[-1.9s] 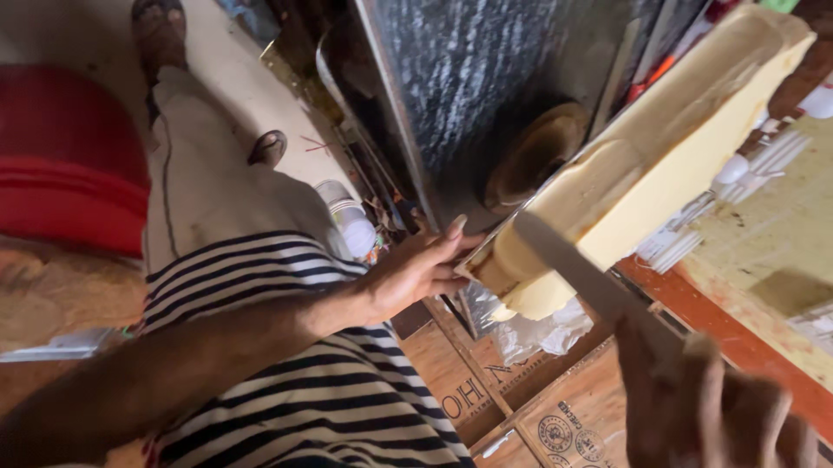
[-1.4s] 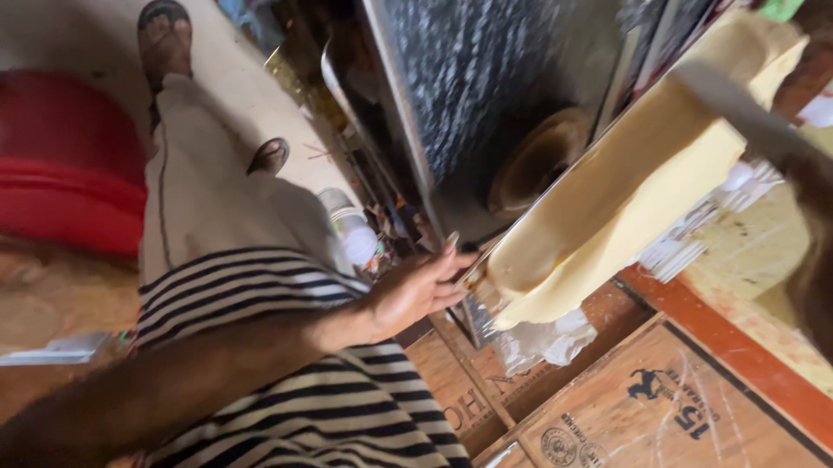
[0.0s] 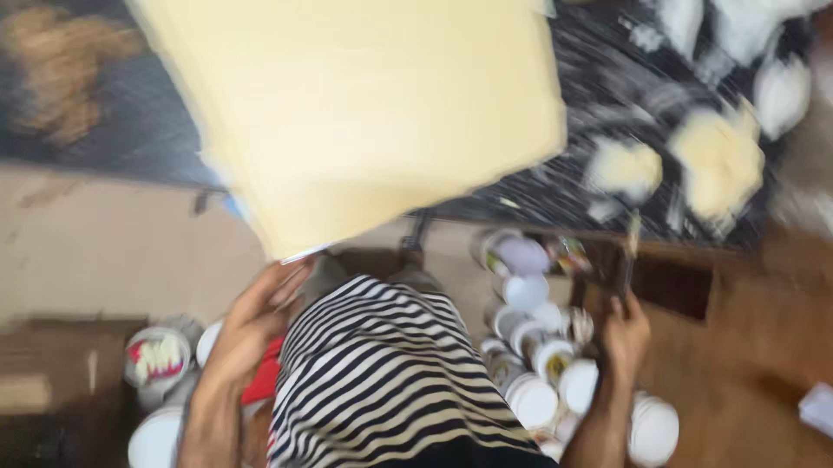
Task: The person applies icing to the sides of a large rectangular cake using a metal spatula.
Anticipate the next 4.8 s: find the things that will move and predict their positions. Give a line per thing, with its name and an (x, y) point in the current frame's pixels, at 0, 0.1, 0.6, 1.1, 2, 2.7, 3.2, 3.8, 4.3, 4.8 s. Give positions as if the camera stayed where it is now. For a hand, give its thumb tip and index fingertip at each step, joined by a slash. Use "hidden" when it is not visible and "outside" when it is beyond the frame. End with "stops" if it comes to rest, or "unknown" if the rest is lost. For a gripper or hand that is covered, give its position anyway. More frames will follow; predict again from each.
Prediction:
large rectangular iced cake on foil board: (364, 97) (327, 92) (302, 123) (337, 108) (455, 68) (474, 106) (462, 99) (338, 136) (349, 103) (350, 97)
metal spatula with blue handle: (627, 273) (627, 245) (577, 215) (679, 196) (392, 203) (412, 199) (427, 219) (633, 228) (614, 271) (600, 233)
left hand: (288, 317)/(289, 250) (284, 318)/(267, 246) (239, 288)/(218, 241) (210, 266)/(277, 213) (315, 184)/(391, 163) (312, 177)/(369, 150) (283, 142)/(351, 110) (161, 202)/(135, 173) (269, 264)/(240, 190) (393, 288)/(390, 249)
right hand: (610, 303)/(617, 290) (614, 276)/(626, 260) (578, 247)/(578, 226) (680, 259)/(669, 214) (421, 211)/(387, 205) (435, 216)/(404, 195) (456, 239)/(425, 218) (649, 267)/(639, 222) (615, 333)/(619, 300) (602, 267)/(608, 250)

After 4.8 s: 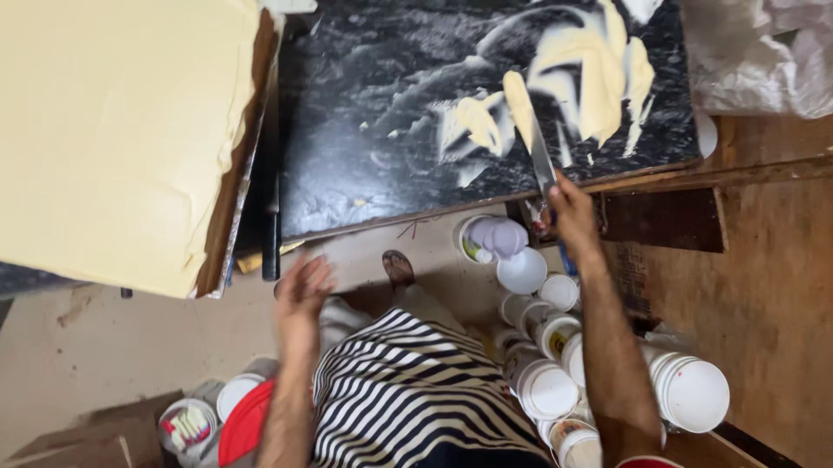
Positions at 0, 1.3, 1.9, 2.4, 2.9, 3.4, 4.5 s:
large rectangular iced cake on foil board: (124, 137) (124, 137) (124, 137) (112, 215) (253, 100) (267, 110) (245, 106)
metal spatula with blue handle: (539, 156) (529, 147) (449, 224) (502, 185) (563, 139) (79, 93) (160, 243)
left hand: (321, 293)/(307, 257) (359, 278)/(367, 235) (275, 284)/(286, 268) (95, 330)/(124, 287) (113, 187)/(150, 144) (144, 163)/(195, 110) (144, 141)/(187, 96)
right hand: (553, 192)/(555, 170) (500, 211)/(508, 177) (462, 251)/(455, 239) (528, 222)/(521, 198) (549, 183)/(538, 145) (66, 89)/(47, 87) (139, 238)/(133, 217)

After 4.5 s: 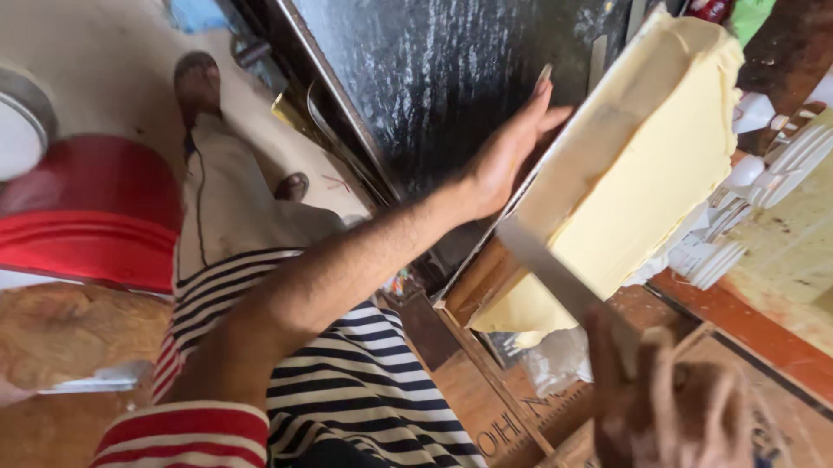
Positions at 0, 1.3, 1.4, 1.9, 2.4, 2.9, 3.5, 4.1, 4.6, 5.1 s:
large rectangular iced cake on foil board: (605, 189) (470, 95) (470, 95) (470, 95) (602, 193) (640, 205) (623, 199) (622, 196) (603, 192) (654, 257)
metal spatula with blue handle: (583, 303) (555, 319) (542, 307) (534, 299) (663, 396) (672, 254) (603, 292) (669, 229) (599, 366) (559, 376)
left hand: (546, 91)/(582, 101) (465, 283)/(490, 235) (462, 281)/(493, 239) (377, 240)/(389, 222) (425, 218)/(485, 209) (490, 210)/(536, 225) (471, 202)/(525, 230) (462, 211)/(521, 242) (541, 138)/(555, 131) (508, 172)/(512, 156)
right hand: (635, 332)/(631, 295) (532, 332)/(548, 322) (528, 329)/(548, 316) (529, 326)/(536, 313) (655, 420)/(661, 388) (713, 333)/(688, 289) (643, 344)/(619, 306) (719, 286)/(692, 251) (571, 432)/(561, 391) unknown

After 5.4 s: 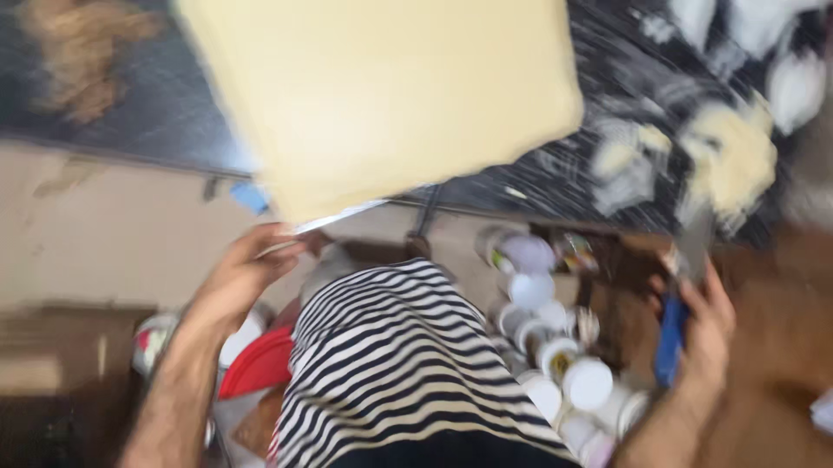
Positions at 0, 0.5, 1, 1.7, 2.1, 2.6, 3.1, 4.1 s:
large rectangular iced cake on foil board: (384, 85) (531, 44) (531, 44) (531, 44) (531, 44) (494, 86) (375, 100) (494, 39)
metal spatula with blue handle: (685, 279) (545, 200) (627, 157) (597, 206) (564, 226) (646, 207) (669, 253) (464, 134)
left hand: (282, 267)/(308, 236) (364, 258)/(365, 214) (502, 252)/(512, 199) (450, 258)/(448, 207) (462, 213)/(477, 179) (309, 220)/(328, 188) (264, 232)/(324, 178) (358, 161)/(435, 142)
right hand: (673, 294)/(687, 259) (575, 240)/(590, 217) (623, 197)/(642, 176) (570, 237)/(591, 213) (570, 247)/(562, 244) (656, 244)/(666, 224) (660, 298)/(649, 271) (494, 126)/(460, 100)

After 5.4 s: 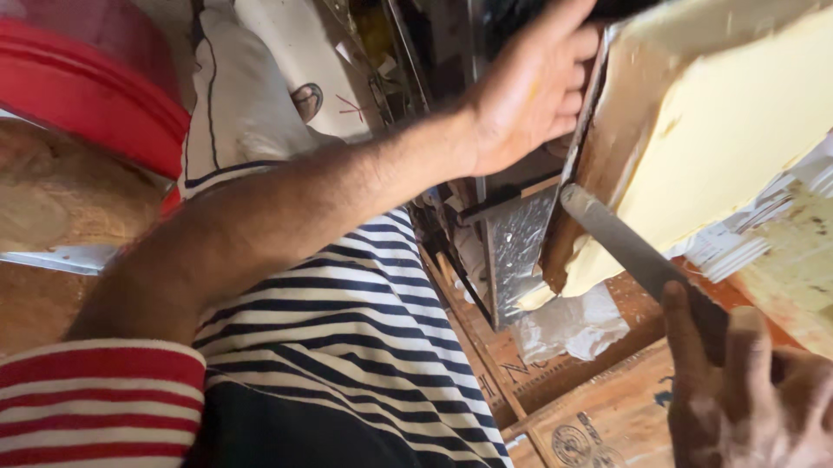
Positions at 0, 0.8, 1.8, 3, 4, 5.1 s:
large rectangular iced cake on foil board: (703, 137) outside outside outside (751, 3) (680, 65)
metal spatula with blue handle: (657, 273) (577, 243) (546, 206) (575, 226) outside outside
left hand: outside/(635, 39) (549, 39)/outside (513, 255)/(537, 197) (413, 51)/(451, 47) outside outside
right hand: (705, 333)/(676, 281) (556, 274)/(560, 268) (520, 235)/(538, 223) (544, 262)/(564, 249) outside outside

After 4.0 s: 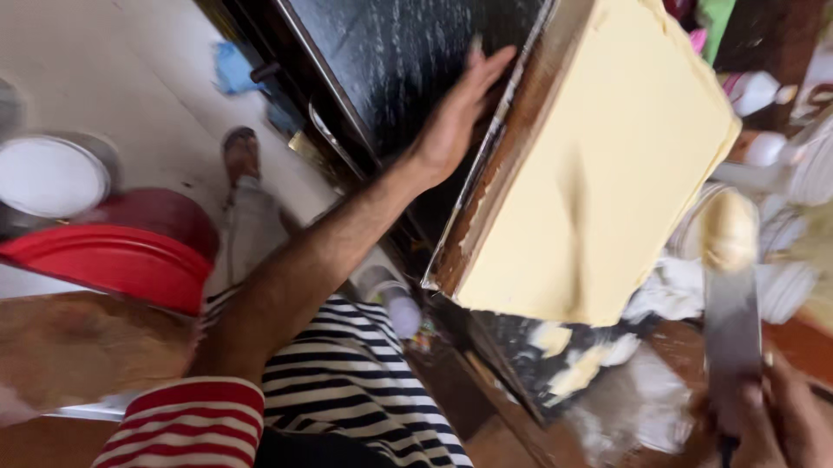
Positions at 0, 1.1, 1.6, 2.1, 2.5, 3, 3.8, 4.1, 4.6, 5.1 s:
large rectangular iced cake on foil board: (592, 162) (564, 198) (584, 182) (570, 160) (541, 123) (501, 111) (592, 152) (589, 167) (586, 167) (556, 216)
metal spatula with blue handle: (731, 325) (621, 92) (607, 113) (566, 287) (554, 340) (546, 281) (696, 327) (607, 216) (548, 253) (601, 129)
left hand: (468, 69)/(493, 51) (482, 94)/(509, 102) (490, 87)/(524, 95) (442, 69)/(487, 87) (374, 148)/(418, 145) (372, 152)/(399, 127) (420, 156)/(465, 155) (439, 162)/(493, 178) (437, 161)/(496, 192) (424, 202)/(469, 238)
right hand: (744, 390)/(743, 349) (652, 162)/(647, 137) (650, 213)/(609, 172) (630, 394)/(637, 370) (536, 353)/(535, 349) (531, 306)/(540, 294) (703, 380)/(709, 349) (661, 276)/(639, 233) (612, 290)/(570, 255) (590, 212)/(597, 207)

